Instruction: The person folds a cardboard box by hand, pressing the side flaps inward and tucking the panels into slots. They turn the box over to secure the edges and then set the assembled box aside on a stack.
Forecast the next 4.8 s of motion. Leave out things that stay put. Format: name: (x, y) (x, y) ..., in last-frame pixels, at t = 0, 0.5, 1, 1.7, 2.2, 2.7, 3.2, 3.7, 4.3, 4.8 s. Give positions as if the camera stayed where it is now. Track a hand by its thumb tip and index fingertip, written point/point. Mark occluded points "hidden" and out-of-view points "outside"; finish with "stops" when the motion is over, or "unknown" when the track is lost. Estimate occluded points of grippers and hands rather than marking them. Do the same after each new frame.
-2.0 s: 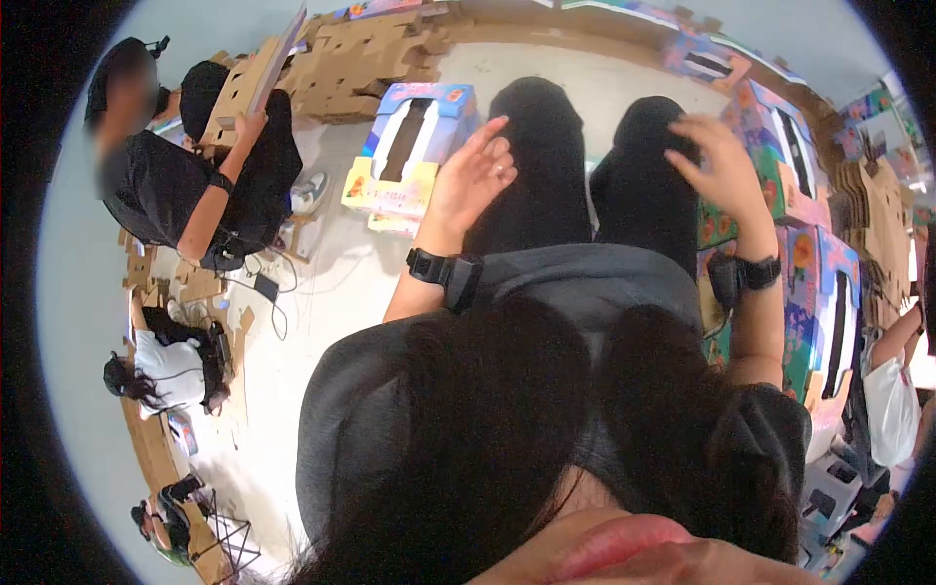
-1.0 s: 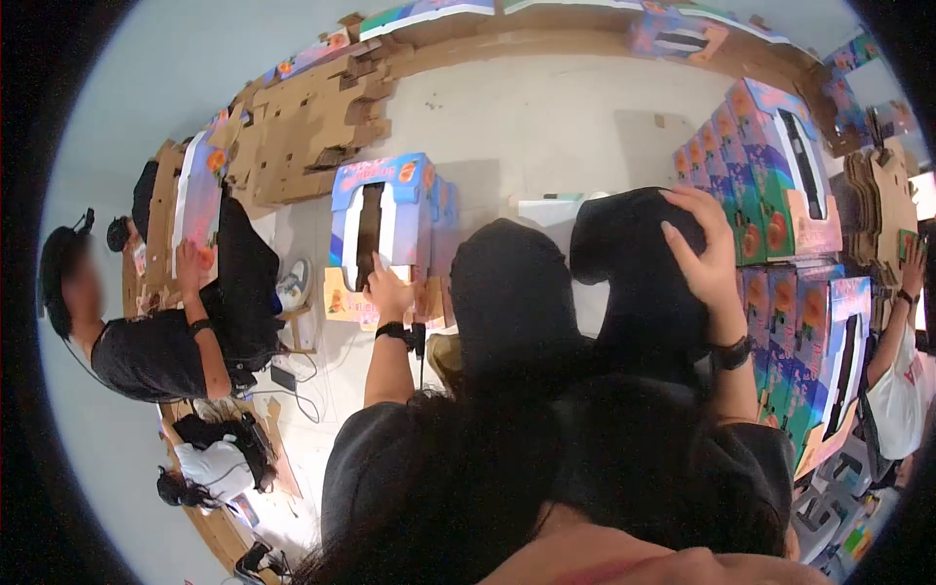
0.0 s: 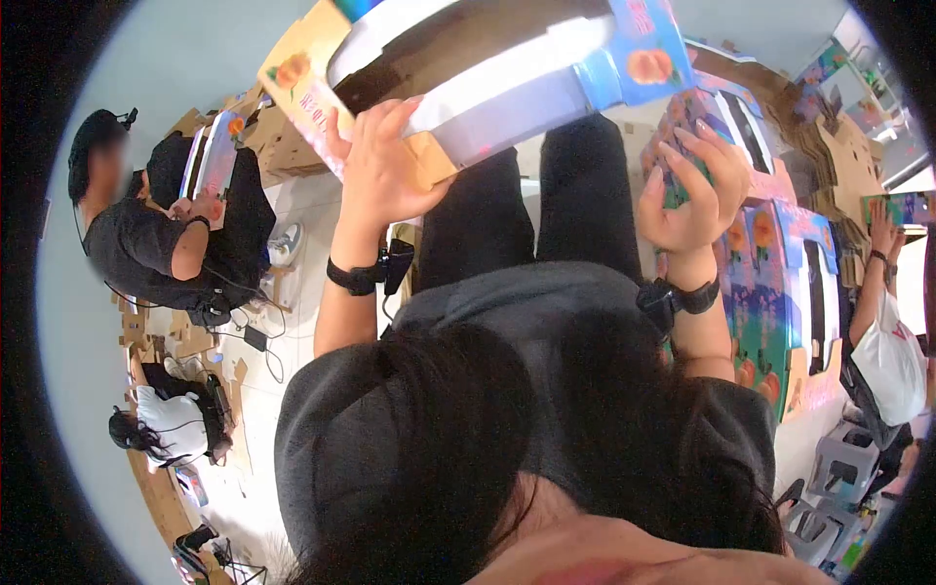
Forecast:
colorful peach-print cardboard box: (475, 73) (518, 90) (513, 100) (537, 187) (527, 172) (542, 158) (545, 150) (543, 161) (539, 158) (536, 150)
left hand: (448, 170)/(413, 98) (467, 193)/(480, 128) (529, 178)/(528, 123) (563, 240)/(550, 199) (549, 240)/(542, 206) (541, 282)/(546, 226) (427, 242)/(490, 161) (427, 248)/(462, 161) (416, 218)/(466, 163) (403, 199)/(453, 149)
right hand: (656, 166)/(662, 147) (584, 151)/(599, 97) (565, 142)/(579, 114) (658, 342)/(665, 357) (646, 260)/(691, 159) (668, 246)/(722, 167) (670, 243)/(729, 169) (663, 243)/(718, 164) (653, 243)/(703, 166) (655, 254)/(694, 162)

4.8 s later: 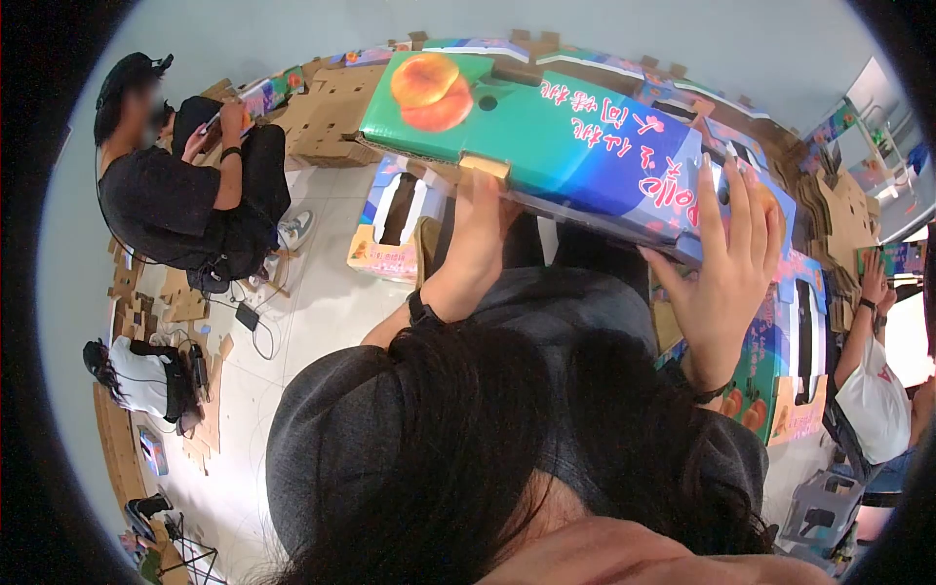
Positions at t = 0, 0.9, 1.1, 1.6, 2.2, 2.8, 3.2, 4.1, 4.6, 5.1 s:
colorful peach-print cardboard box: (575, 154) (573, 154) (574, 154) (585, 138) (591, 144) (589, 135) (596, 123) (606, 118) stops
left hand: (460, 169)/(501, 145) (465, 198)/(505, 156) (480, 203)/(504, 157) (479, 167)/(544, 179) (487, 176)/(528, 151) (469, 148)/(521, 109) (488, 149)/(529, 92) (501, 122)/(541, 77) (495, 125)/(547, 86) (504, 118)/(541, 79)
right hand: (666, 250)/(705, 166) (680, 252)/(706, 171) (683, 252)/(706, 171) (685, 245)/(717, 166) (687, 248)/(726, 173) (681, 245)/(719, 169) (687, 242)/(730, 167) (688, 240)/(736, 169) (691, 242)/(736, 173) unknown

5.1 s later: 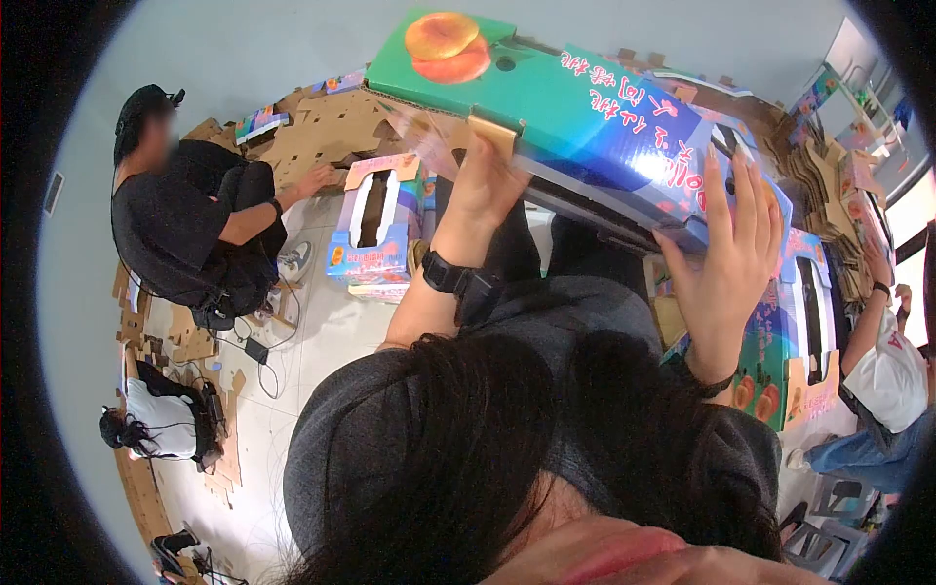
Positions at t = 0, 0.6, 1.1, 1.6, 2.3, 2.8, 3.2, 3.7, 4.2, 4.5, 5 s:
colorful peach-print cardboard box: (578, 129) (576, 131) (569, 124) (586, 129) (569, 178) (550, 160) (626, 156) (750, 53) (749, 131) (754, 160) (747, 155)
left hand: (470, 139)/(506, 92) (425, 140)/(506, 93) (441, 162)/(517, 140) (264, 298)/(294, 247) (434, 269)/(364, 141) (438, 243)/(374, 156) (489, 227)/(455, 153) (493, 226)/(496, 173) (435, 183)/(437, 164) (419, 192)/(422, 180) (390, 242)/(366, 207)

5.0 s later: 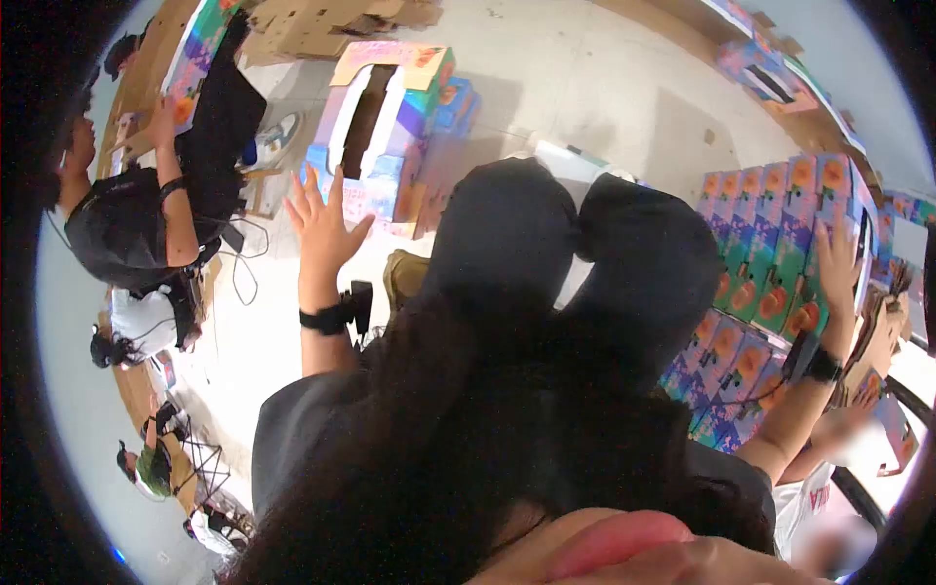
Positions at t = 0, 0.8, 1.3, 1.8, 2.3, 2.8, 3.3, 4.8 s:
colorful peach-print cardboard box: (377, 129) (373, 123) (373, 114) (372, 50) (646, 442) (628, 302) (639, 303) (586, 505)
left hand: (367, 216)/(336, 165) (409, 165)/(361, 144) (385, 148)/(345, 144) (374, 220)/(301, 207) (450, 458)/(414, 486) (483, 419)/(502, 418) (567, 458)/(630, 466) outside
right hand: (817, 240)/(822, 211) (645, 294)/(703, 223) (636, 287)/(699, 224) (667, 298)/(736, 271) (651, 574)/outside (638, 423)/(690, 418) (642, 406)/(689, 404) (665, 564)/(694, 570)

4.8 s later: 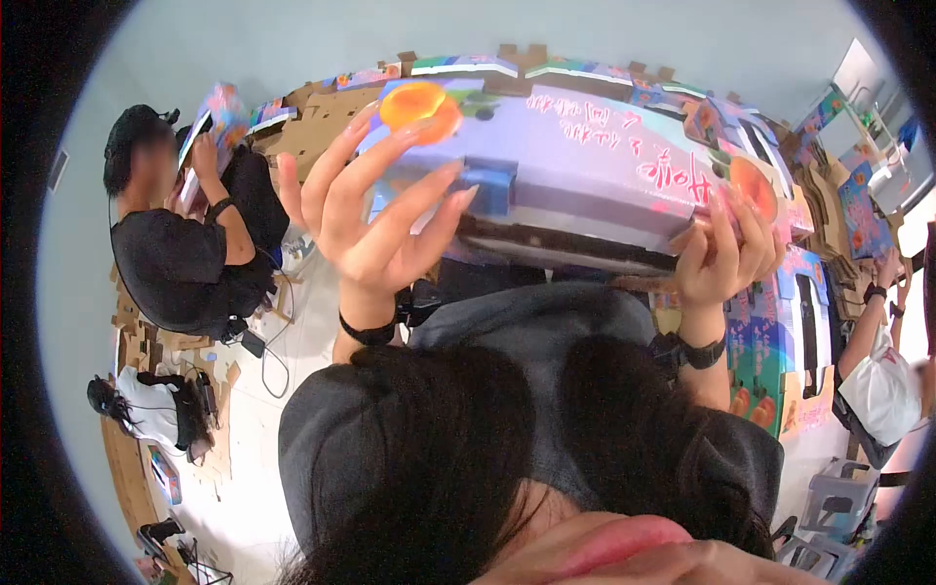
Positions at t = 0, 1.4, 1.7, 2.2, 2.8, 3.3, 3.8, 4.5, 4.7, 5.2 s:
colorful peach-print cardboard box: (573, 173) (566, 232) (562, 238) (564, 177) (529, 172) (538, 172) (539, 165) (537, 175) (536, 175) (532, 186)
left hand: (458, 185)/(451, 171) (469, 302)/(445, 135) (466, 306)/(420, 135) (229, 217)/(195, 163) (537, 281)/(562, 217) (536, 275)/(557, 197) (544, 270)/(539, 184) (571, 329)/(570, 208) (568, 334)/(570, 212) (522, 288)/(524, 246)
right hand: (694, 222)/(708, 194) (679, 311)/(723, 205) (660, 320)/(704, 219) (701, 220)/(725, 163) (619, 163)/(620, 117) (573, 218)/(589, 149) (568, 225)/(593, 146) (620, 190)/(636, 107) (581, 258)/(603, 139) (598, 267)/(594, 166)

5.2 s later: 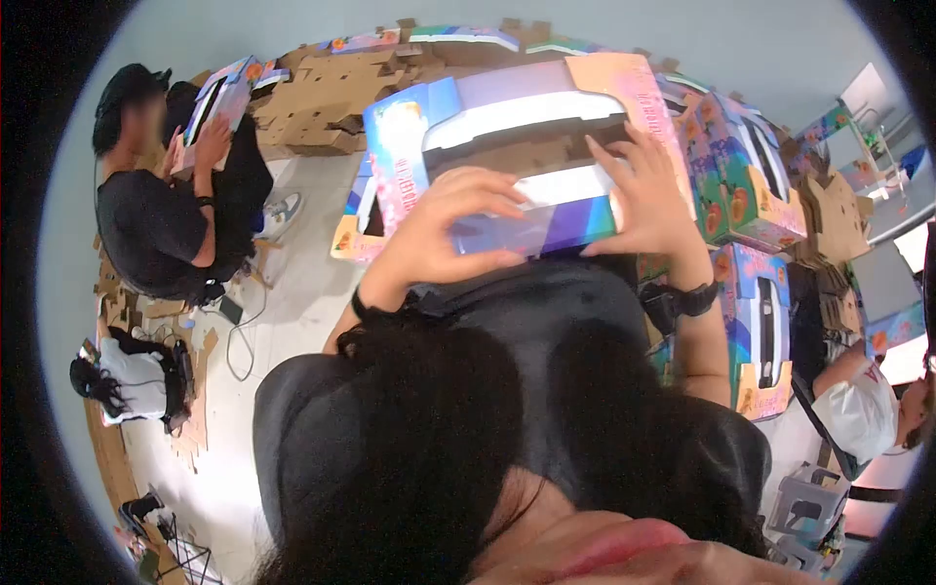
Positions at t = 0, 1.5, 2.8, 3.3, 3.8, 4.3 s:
colorful peach-print cardboard box: (526, 158) (769, 157) (779, 164) stops
colorful peach-print cardboard box: (214, 113) (214, 113) (392, 172) (383, 186) (413, 138) (496, 18)
left hand: (511, 262)/(516, 218) (473, 193)/(432, 151) (374, 211)/(358, 193) (390, 240)/(368, 197) (409, 183)/(387, 153) (452, 102)/(443, 51)
right hand: (590, 247)/(594, 143) (699, 105)/(721, 68) (642, 186)/(646, 169) (634, 259)/(641, 260) (634, 243)/(639, 234) (686, 165)/(697, 147)

